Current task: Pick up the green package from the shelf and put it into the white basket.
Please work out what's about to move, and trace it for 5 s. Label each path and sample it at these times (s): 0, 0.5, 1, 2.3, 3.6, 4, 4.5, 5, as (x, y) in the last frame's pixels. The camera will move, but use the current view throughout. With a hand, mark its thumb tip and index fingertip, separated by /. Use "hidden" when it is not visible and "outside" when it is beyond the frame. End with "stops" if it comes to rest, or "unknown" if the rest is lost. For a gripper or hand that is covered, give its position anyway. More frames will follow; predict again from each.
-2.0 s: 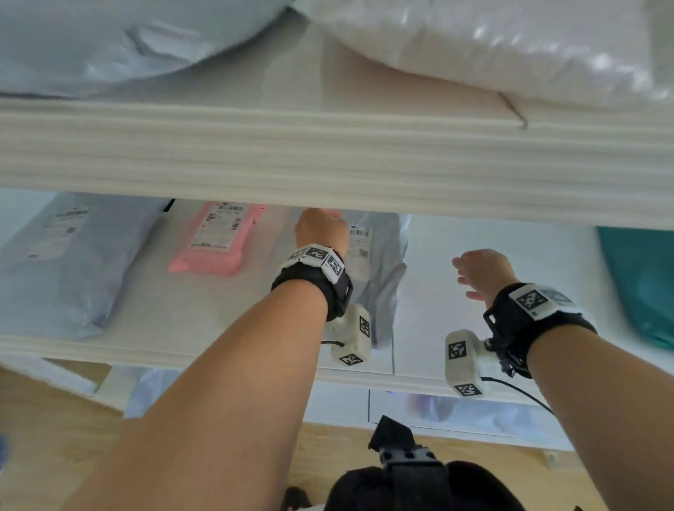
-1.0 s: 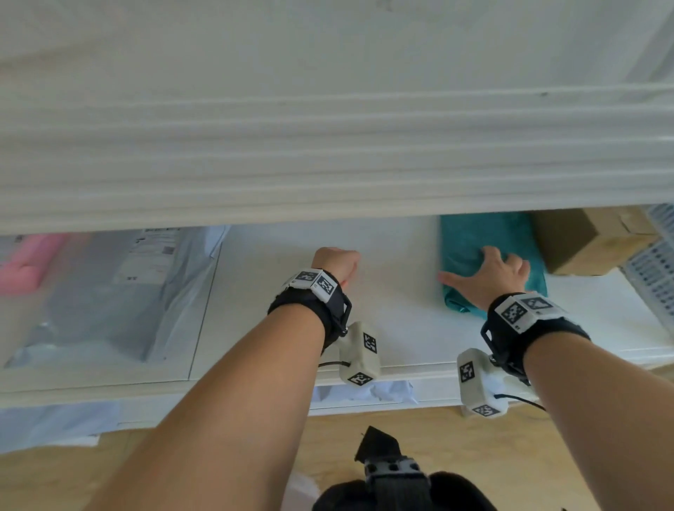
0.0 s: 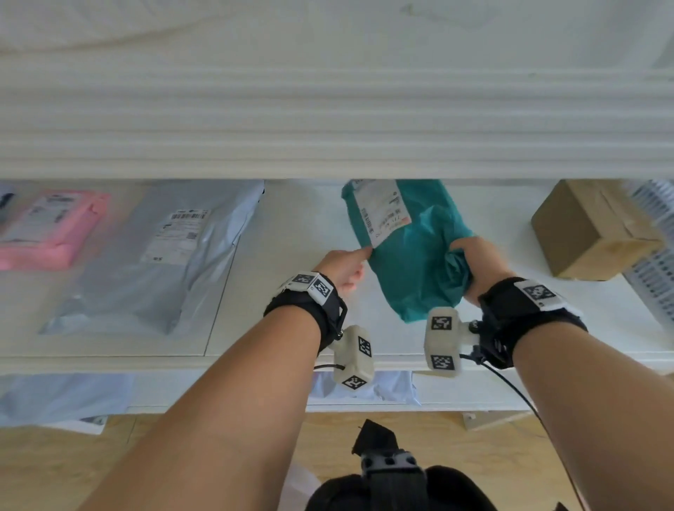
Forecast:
green plastic mailer package: (411, 244) (389, 274) (404, 245) (395, 262) (425, 354) (531, 394) outside outside
left hand: (373, 247)/(368, 263) (362, 272)/(369, 256) (365, 225)/(374, 235) (358, 271)/(361, 254) (378, 380)/(379, 360) (459, 418)/(478, 399) outside outside
right hand: (449, 255)/(438, 246) (433, 285)/(424, 274) (451, 228)/(478, 178) (424, 277)/(419, 267) (454, 422)/(448, 401) (568, 484)/(564, 458) outside outside

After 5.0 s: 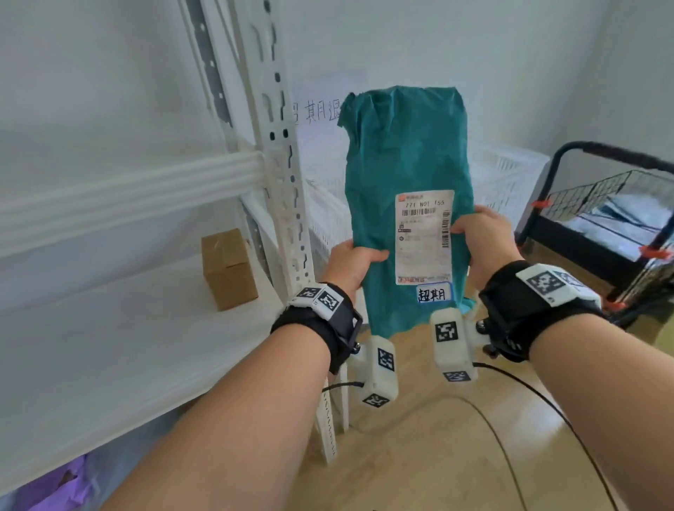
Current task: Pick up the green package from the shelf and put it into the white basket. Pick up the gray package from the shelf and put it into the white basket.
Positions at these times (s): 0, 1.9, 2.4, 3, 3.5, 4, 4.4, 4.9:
green plastic mailer package: (408, 209) (427, 197) (423, 193) (423, 193) (423, 193) (423, 193) hidden hidden
right hand: (455, 234)/(448, 214) (421, 194)/(420, 197) (404, 178)/(407, 184) (373, 157)/(373, 162) (356, 184)/(358, 189) (328, 248)/(336, 255) (269, 308)/(263, 306) (186, 273)/(182, 263)

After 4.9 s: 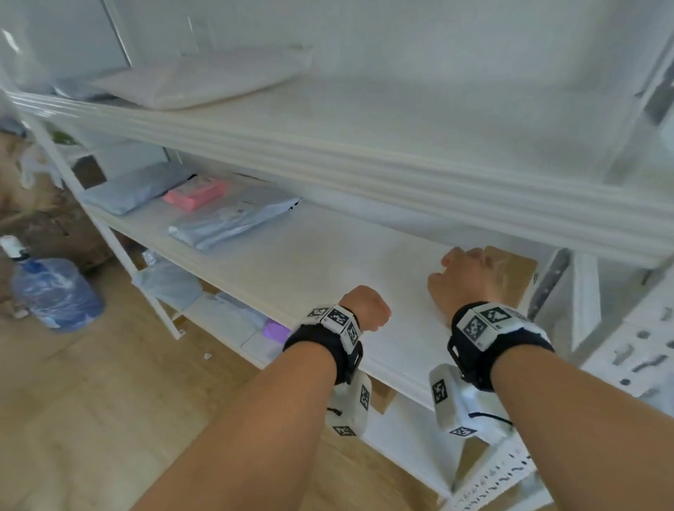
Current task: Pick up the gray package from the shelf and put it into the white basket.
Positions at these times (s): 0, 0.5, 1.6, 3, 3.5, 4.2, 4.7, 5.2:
small brown cardboard box: (505, 277) (495, 285) (388, 289) (278, 234) (287, 241) (294, 238) (296, 225) (296, 225)
left hand: (380, 313)/(385, 318) (385, 296)/(392, 299) (352, 308)/(362, 268) (266, 215)/(275, 224) (274, 223)/(279, 226) (286, 211)/(288, 227) (210, 249)/(214, 251) (136, 292)/(136, 294)
right hand: (443, 276)/(449, 263) (455, 285)/(504, 267) (399, 218)/(406, 246) (274, 220)/(280, 245) unknown

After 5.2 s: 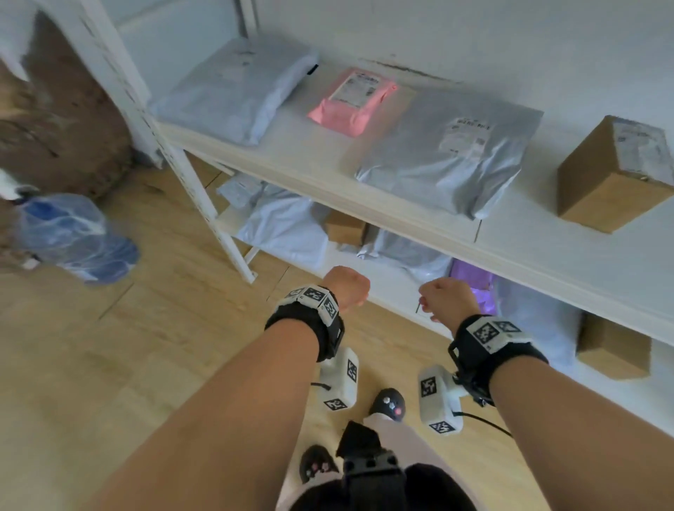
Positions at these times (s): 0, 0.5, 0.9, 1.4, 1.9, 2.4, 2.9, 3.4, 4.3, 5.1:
gray plastic mailer package: (284, 225) (284, 225) (284, 225) (284, 225) (284, 225) (287, 214) (288, 214) (272, 224) (193, 248) (218, 178)
left hand: (365, 286)/(370, 291) (319, 244)/(323, 248) (298, 240)/(300, 242) (235, 234)/(238, 236) (253, 232)/(243, 234) (265, 227)/(269, 224) (272, 215)/(284, 210) (238, 193)/(241, 182) (180, 189)/(179, 192) (160, 182)/(162, 174)
right hand: (424, 290)/(420, 299) (378, 257)/(373, 264) (349, 255)/(345, 261) (284, 253)/(280, 257) (277, 242)/(290, 236) (272, 251)/(301, 221) (292, 231)/(299, 204) (303, 201)/(295, 201) (191, 223)/(206, 214) (233, 211)/(231, 206)

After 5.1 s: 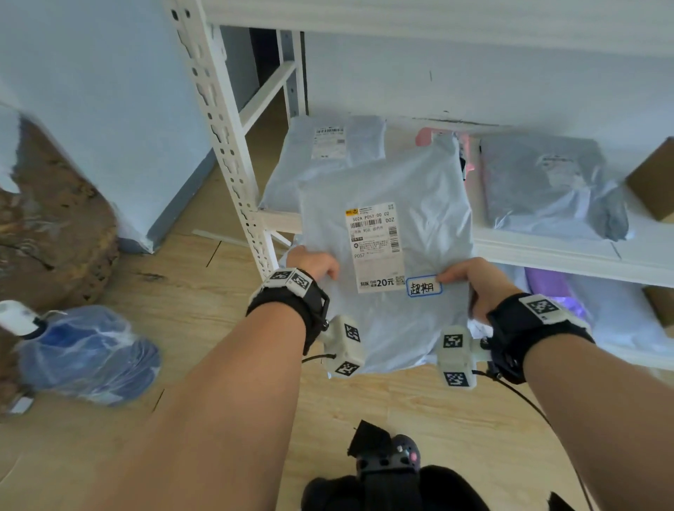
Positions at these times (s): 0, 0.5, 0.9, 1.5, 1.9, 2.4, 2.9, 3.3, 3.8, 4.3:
gray plastic mailer package: (388, 256) (419, 276) (518, 283) outside outside outside outside outside hidden outside
left hand: (334, 275)/(330, 266) (358, 281)/(356, 264) (445, 297)/(438, 273) outside outside outside outside outside outside outside
right hand: (441, 287)/(431, 282) (453, 309)/(464, 299) (568, 330)/(562, 324) outside outside outside outside unknown

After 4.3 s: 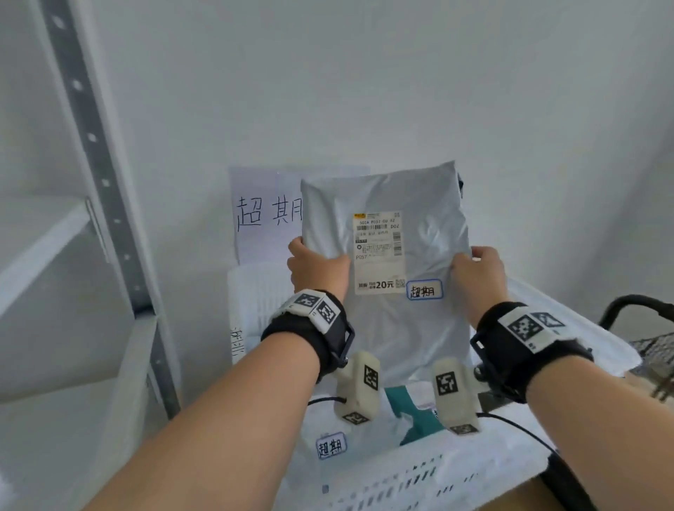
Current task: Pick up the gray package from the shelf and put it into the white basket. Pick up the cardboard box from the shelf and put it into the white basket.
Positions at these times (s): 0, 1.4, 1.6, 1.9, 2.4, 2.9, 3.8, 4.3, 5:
gray plastic mailer package: (390, 269) (342, 383) (354, 375) (365, 376) (365, 376) (365, 376) hidden hidden hidden
left hand: (346, 248)/(310, 239) (310, 366)/(276, 346) (321, 345)/(289, 337) (331, 321)/(315, 318) (295, 329)/(284, 332) (174, 480)/(178, 471) unknown
right hand: (465, 258)/(463, 252) (365, 346)/(369, 340) (367, 332)/(368, 333) (376, 311)/(384, 312) (326, 314)/(318, 314) (196, 438)/(203, 436) unknown

